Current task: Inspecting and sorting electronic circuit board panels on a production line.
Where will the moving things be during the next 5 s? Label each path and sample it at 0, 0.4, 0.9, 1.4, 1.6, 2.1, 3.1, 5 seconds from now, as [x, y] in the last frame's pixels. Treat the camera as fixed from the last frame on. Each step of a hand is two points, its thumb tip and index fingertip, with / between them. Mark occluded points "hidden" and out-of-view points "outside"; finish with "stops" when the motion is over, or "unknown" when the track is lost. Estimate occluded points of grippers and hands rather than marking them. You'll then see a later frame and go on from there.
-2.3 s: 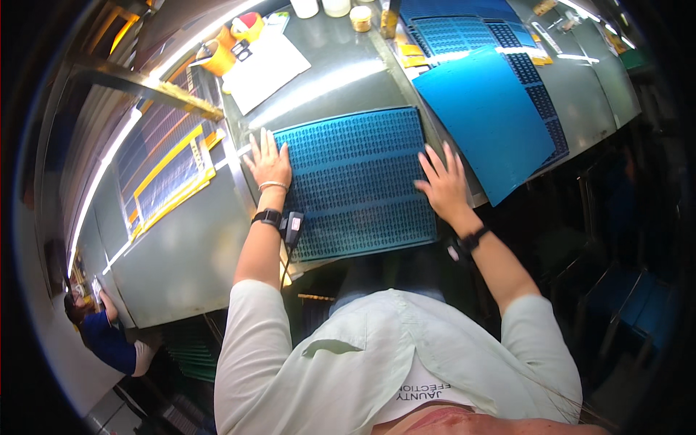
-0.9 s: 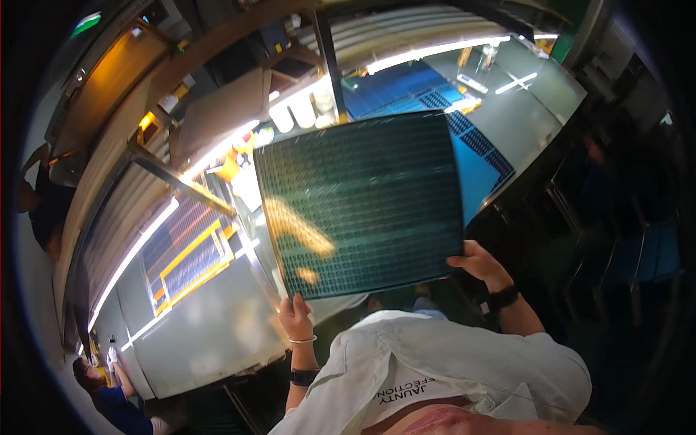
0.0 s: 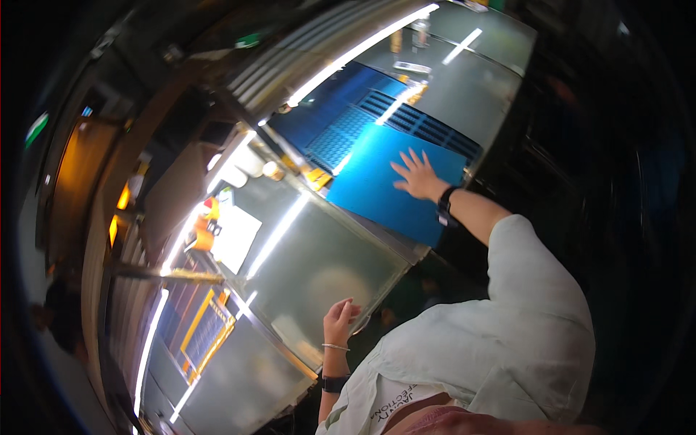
square plain blue panel: [394, 183] [414, 232] [512, 239] [563, 254] [545, 258] [537, 259] [538, 258] hidden
left hand: [347, 303]/[351, 300] [382, 300]/[385, 307] [379, 284]/[367, 278] [381, 275]/[365, 249] [382, 280]/[359, 252] [375, 284]/[358, 251] [377, 284]/[357, 252] [429, 263]/[426, 258]
right hand: [397, 185]/[394, 163] [449, 213]/[469, 192] [528, 284]/[522, 282] [552, 281]/[550, 283] [531, 281]/[531, 282] [523, 282]/[523, 282] [525, 279]/[525, 279] [568, 250]/[566, 240]

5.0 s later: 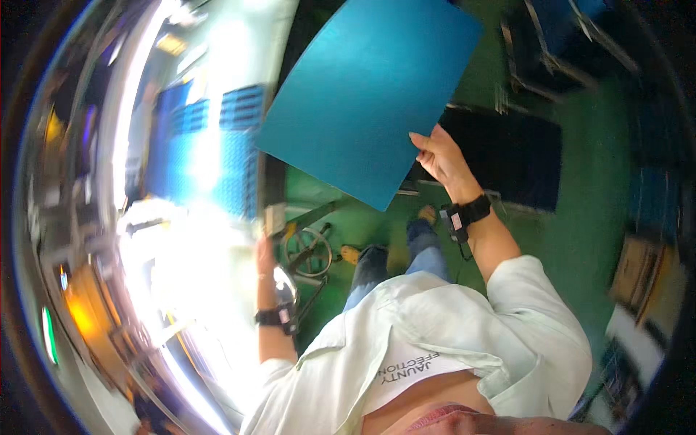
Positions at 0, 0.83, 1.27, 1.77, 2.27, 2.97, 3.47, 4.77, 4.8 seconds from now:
rectangular blue panel: [370, 92] [255, 279] [263, 278] [244, 287] stops
transparent circuit pattern film: [207, 172] [207, 172] [227, 168] [211, 142] [222, 167] [152, 159] [213, 237] [244, 287] [245, 287]
rectangular blue panel: [207, 172] [207, 172] [224, 171] [206, 145] [212, 176] [228, 165] [202, 201] stops
left hand: [268, 237]/[274, 227] [237, 338]/[248, 331] [250, 336]/[258, 343] [219, 218]/[237, 200] [235, 197]/[246, 184] [246, 189]/[267, 186] [200, 292]/[206, 264] [226, 338]/[229, 334] [226, 337]/[229, 333]
right hand: [415, 134]/[411, 118] [243, 205]/[228, 188] [287, 211]/[264, 194] [244, 96]/[243, 94] [271, 224]/[257, 207] [150, 154]/[152, 155] [208, 211]/[204, 208] [264, 226]/[266, 224] [265, 226]/[267, 224]

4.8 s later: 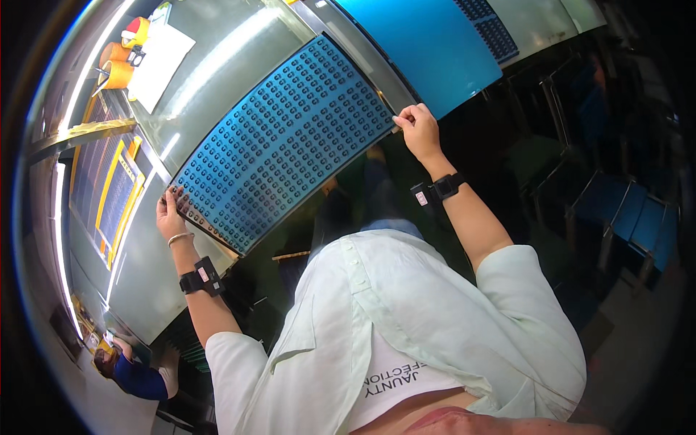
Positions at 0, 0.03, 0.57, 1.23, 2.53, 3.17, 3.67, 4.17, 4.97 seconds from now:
rectangular blue panel: [281, 147] [281, 147] [281, 147] [281, 147] [281, 147] [273, 150] [283, 133] [289, 128] [275, 144]
rectangular blue panel: [430, 43] [430, 43] [430, 43] [430, 43] [430, 43] [430, 43] [430, 43] [445, 57] [433, 27]
left hand: [167, 193]/[172, 188] [167, 192]/[172, 187] [189, 180]/[182, 188] [194, 179]/[188, 173] [240, 237]/[219, 252] [206, 230]/[204, 228] [269, 180]/[231, 170] [271, 162]/[234, 150] [383, 58]/[421, 61]
right hand: [397, 118]/[404, 120] [397, 118]/[404, 120] [401, 118]/[410, 121] [404, 117]/[414, 122] [394, 156]/[386, 116] [389, 126]/[382, 116] [383, 49]/[393, 26] [506, 109]/[498, 113] [435, 129]/[437, 119]

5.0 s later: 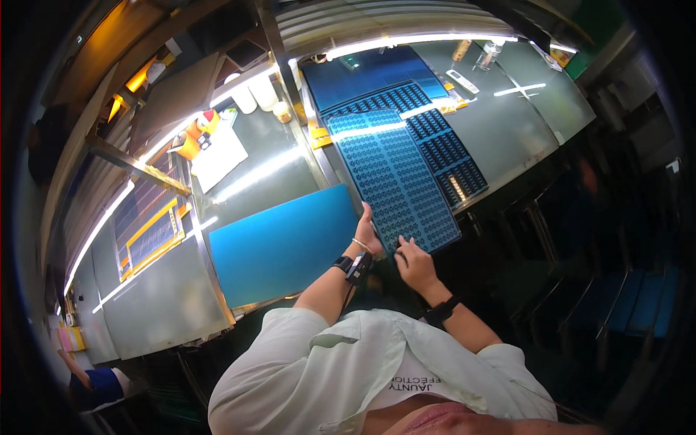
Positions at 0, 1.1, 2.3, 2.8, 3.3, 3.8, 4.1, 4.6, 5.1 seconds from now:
transparent circuit pattern film: [394, 179] [291, 264] [289, 256] [290, 255] [291, 251] [292, 252] stops
left hand: [365, 202]/[395, 204] [207, 266]/[223, 262] [219, 255]/[223, 258] [221, 253]/[223, 258] [219, 247]/[221, 250] [219, 249]/[221, 252] [219, 244]/[207, 238] [223, 239]/[215, 231] [227, 246]/[214, 235]
right hand: [397, 258]/[401, 250] [370, 280]/[377, 267] [373, 264]/[379, 266] [373, 264]/[380, 265] [374, 260]/[378, 264] [374, 262]/[380, 265] [377, 261]/[384, 265] [379, 262]/[386, 265] [341, 203]/[346, 183]

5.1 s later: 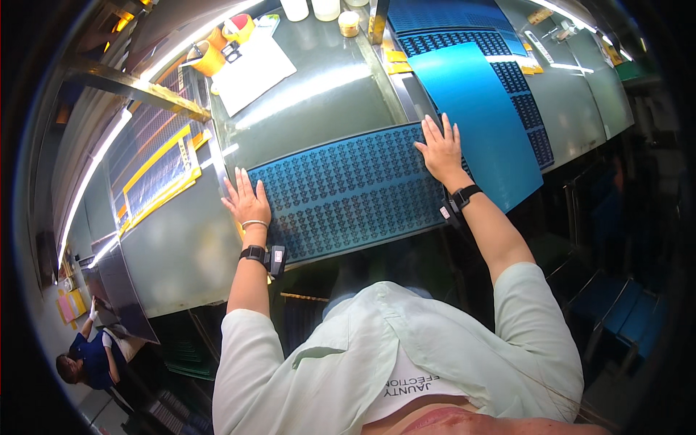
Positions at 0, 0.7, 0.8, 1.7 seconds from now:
rectangular blue panel: [348, 192] [348, 192] [346, 192] outside
transparent circuit pattern film: [348, 192] [346, 186] [343, 187] outside
left hand: [260, 184]/[243, 170] [261, 225]/[238, 218] [269, 249]/[243, 248] [288, 169]/[317, 142]
right hand: [419, 144]/[427, 123] [450, 222]/[451, 224] [448, 209]/[445, 221] [594, 146]/[583, 114]

